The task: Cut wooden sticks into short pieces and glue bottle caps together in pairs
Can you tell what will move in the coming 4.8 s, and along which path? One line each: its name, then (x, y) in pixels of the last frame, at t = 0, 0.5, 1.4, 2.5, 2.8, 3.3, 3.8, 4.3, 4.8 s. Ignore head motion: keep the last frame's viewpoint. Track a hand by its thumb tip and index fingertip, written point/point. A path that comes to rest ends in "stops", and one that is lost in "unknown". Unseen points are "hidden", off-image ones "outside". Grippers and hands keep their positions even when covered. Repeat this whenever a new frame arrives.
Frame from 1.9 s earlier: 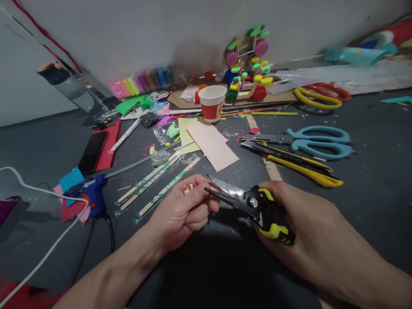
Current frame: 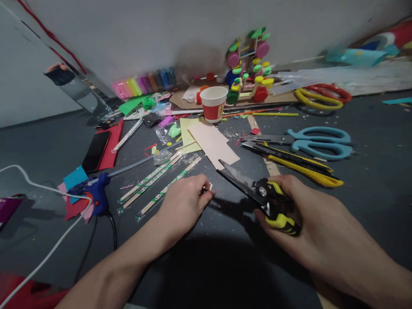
black and yellow snips: (266, 197) (258, 201) (255, 209) (255, 204) (259, 200) stops
bunch of short wooden stick pieces: (207, 186) (188, 187) (189, 187) (184, 182) (186, 187) (189, 188) (187, 188) (184, 180) (195, 184)
left hand: (214, 191)/(212, 196) (216, 189)/(208, 192) (222, 199)/(207, 189) (212, 180)/(205, 184) (215, 183)/(208, 189) (213, 181)/(211, 181) (212, 175)/(200, 195) (210, 174)/(207, 184) (209, 188)/(211, 190)
right hand: (261, 207)/(265, 199) (261, 216)/(258, 204) (258, 220)/(257, 215) (265, 213)/(259, 209) (264, 212)/(262, 205) (262, 214)/(259, 205) (262, 213)/(260, 204) (262, 213)/(259, 203) (259, 211)/(258, 200)

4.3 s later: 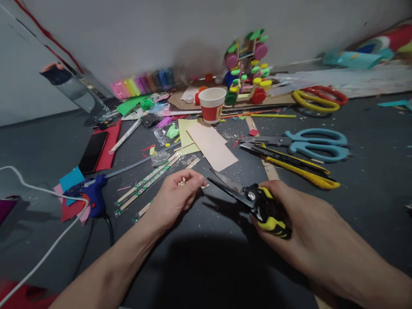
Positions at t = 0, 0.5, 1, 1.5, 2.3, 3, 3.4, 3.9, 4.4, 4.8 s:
black and yellow snips: (257, 202) (255, 201) (252, 208) (253, 211) (251, 209) (257, 196) (258, 192) (257, 194) (248, 190) (248, 190)
bunch of short wooden stick pieces: (182, 182) (193, 186) (186, 185) (190, 188) (186, 182) (184, 189) (186, 186) (159, 177) (146, 173) (156, 173)
red and white paper cup: (212, 105) (212, 105) (212, 105) (212, 105) (212, 105) (212, 105) (212, 105) (212, 105) (213, 104) (181, 155)
left hand: (208, 176)/(205, 186) (207, 190)/(209, 192) (214, 190)/(208, 187) (216, 196)/(209, 194) (206, 175)/(205, 180) (203, 172)/(200, 185) (183, 165)/(192, 165) (159, 154)/(158, 160) (145, 153)/(138, 161) (105, 121)/(107, 137)
right hand: (260, 215)/(257, 205) (257, 214)/(255, 203) (258, 218)/(253, 212) (252, 219)/(257, 219) (253, 216)/(252, 211) (257, 209)/(257, 199) (259, 203)/(264, 190) (260, 207)/(260, 180) (198, 99)/(202, 93) (172, 163)/(175, 142)

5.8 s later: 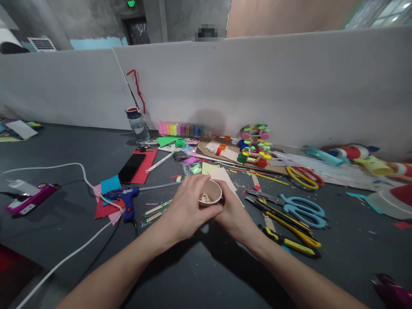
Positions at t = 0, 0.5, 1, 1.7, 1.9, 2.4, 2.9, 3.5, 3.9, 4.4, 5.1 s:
black and yellow snips: (270, 234) (270, 234) (270, 234) (270, 234) (270, 234) (270, 234) (270, 234) (270, 234) (260, 219) (254, 215) (254, 215)
bunch of short wooden stick pieces: (205, 198) (187, 177) hidden hidden hidden (176, 171) stops
red and white paper cup: (210, 196) (190, 173) (190, 171) (178, 171) (178, 171) (174, 168) stops
bunch of wrapped wooden chopsticks: (156, 212) (156, 212) (156, 212) (156, 212) (156, 212) (156, 212) (158, 213) (164, 212) (164, 211) (185, 200) (185, 202)
left hand: (221, 205)/(217, 179) (196, 178)/(196, 159) (191, 177)/(197, 158) (175, 176)/(186, 165) (171, 174)/(183, 165) (174, 170)/(178, 158) (207, 205)/(210, 199) (198, 205)/(198, 208) (199, 211)/(198, 215) (184, 200)/(186, 201) (188, 201)/(191, 195)
right hand: (201, 206)/(204, 184) (226, 206)/(223, 196) (228, 213)/(224, 201) (231, 219)/(227, 209) (231, 220)/(226, 212) (235, 219)/(230, 211) (283, 261)/(283, 261) (282, 256)/(275, 252) (265, 242)/(262, 237) (224, 222)/(226, 225) (202, 205)/(204, 204)

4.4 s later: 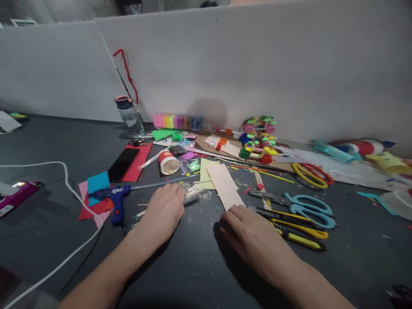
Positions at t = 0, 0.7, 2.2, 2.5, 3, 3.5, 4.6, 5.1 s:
bunch of wrapped wooden chopsticks: (182, 198) (179, 199) (208, 133) stops
orange bottle cap: (229, 132) (229, 132) (229, 132) (231, 131) (216, 156) (188, 202) (187, 209) (187, 211)
red bottle cap: (219, 147) (219, 147) (219, 144) (213, 156) stops
left hand: (180, 201)/(182, 202) (184, 202)/(188, 194) (197, 207)/(206, 202) (196, 207)/(207, 201) (196, 205)/(206, 199) (188, 189)/(200, 191) (193, 193)/(201, 196) (199, 192)/(204, 203)
right hand: (224, 226)/(227, 229) (200, 205)/(202, 204) (217, 150)/(219, 145) (227, 138)/(228, 134) (223, 135)/(226, 130) (192, 205)/(194, 200) (215, 154)/(218, 150) unknown

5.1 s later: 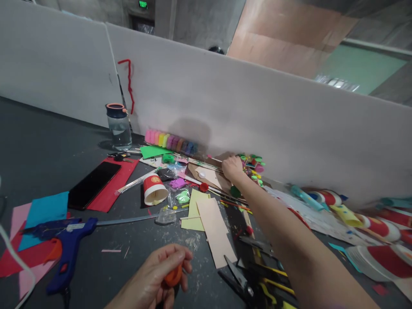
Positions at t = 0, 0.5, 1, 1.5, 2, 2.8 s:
orange bottle cap: (172, 275) (172, 278) (170, 268) (180, 279) (183, 276) outside
orange bottle cap: hidden hidden (181, 254) (187, 280) (188, 305) outside
white bottle cap: (202, 173) (200, 172) (192, 242) (208, 282) (208, 282) hidden
white bottle cap: hidden hidden (211, 240) (229, 286) outside outside
left hand: (191, 246)/(192, 256) (191, 251)/(193, 259) (184, 245)/(183, 241) (193, 298)/(197, 262) (189, 283)/(193, 266) outside

